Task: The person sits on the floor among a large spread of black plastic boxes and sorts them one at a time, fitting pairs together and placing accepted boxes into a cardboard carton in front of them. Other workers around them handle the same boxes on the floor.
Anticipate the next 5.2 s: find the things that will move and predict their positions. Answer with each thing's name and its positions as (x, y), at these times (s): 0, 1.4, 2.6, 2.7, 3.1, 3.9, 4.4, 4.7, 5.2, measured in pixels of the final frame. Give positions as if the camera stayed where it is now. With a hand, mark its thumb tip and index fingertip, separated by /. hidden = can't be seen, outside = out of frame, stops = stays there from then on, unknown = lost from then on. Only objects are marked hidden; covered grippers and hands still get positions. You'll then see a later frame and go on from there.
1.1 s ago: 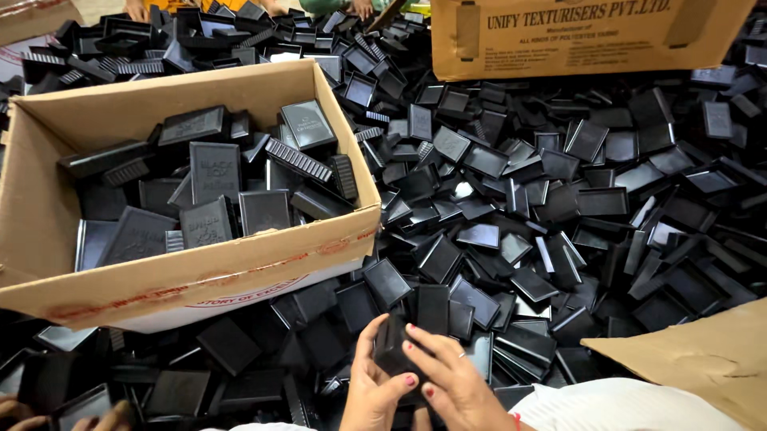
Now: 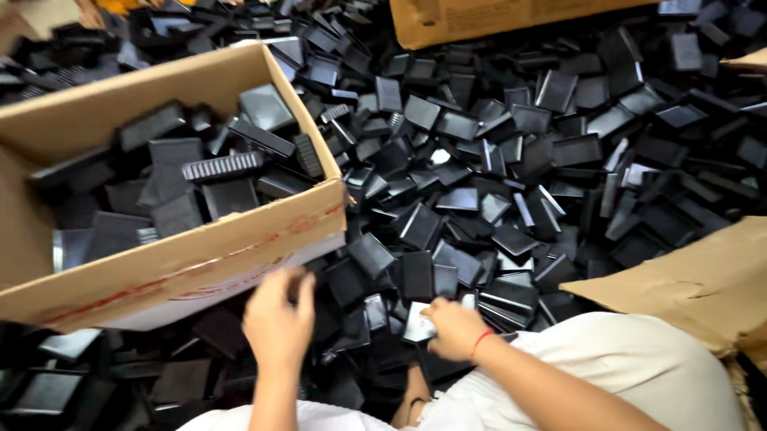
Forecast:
black plastic box base: hidden (375, 306) (384, 325) (383, 322) (290, 305) (254, 108) stops
black embossed plastic box lid: hidden (428, 267) (395, 317) (391, 316) (292, 301) (253, 103) stops
left hand: (311, 275)/(300, 270) (360, 306)/(364, 291) (381, 325)/(370, 286) (369, 319)/(366, 292) (341, 308)/(282, 295) (340, 304)/(326, 297) (404, 279)/(391, 257) (386, 215)/(353, 189) (379, 258)/(384, 229)
right hand: (431, 346)/(423, 310) (444, 257)/(444, 253) (398, 343)/(386, 298) (395, 350)/(387, 298) (398, 323)/(389, 298) (431, 371)/(414, 323) (421, 374)/(401, 325) (411, 342)/(406, 333) (426, 324)/(423, 311)

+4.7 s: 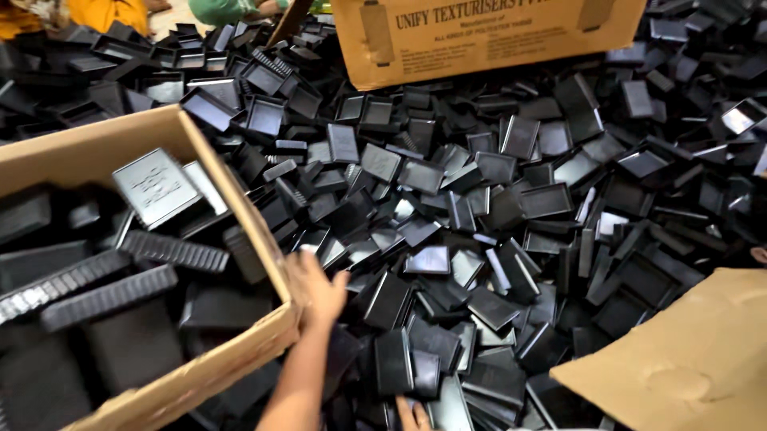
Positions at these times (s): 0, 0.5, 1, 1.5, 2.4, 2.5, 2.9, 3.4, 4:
black plastic box with ribbed side: hidden hidden (368, 381) (367, 405) (372, 426) (378, 426) outside outside outside
left hand: (346, 273)/(307, 247) (341, 326)/(345, 291) (369, 411)/(357, 362) (337, 384)/(350, 361) outside/(336, 371) outside/(348, 376) outside/(348, 384) outside/(327, 399) (55, 373)/outside
right hand: (382, 420)/(375, 408) (398, 397)/(393, 381) (402, 364)/(398, 323) outside/(367, 417) (413, 425)/(389, 383) outside/(378, 408) outside/(389, 396) outside/(370, 413) (383, 419)/(378, 387)

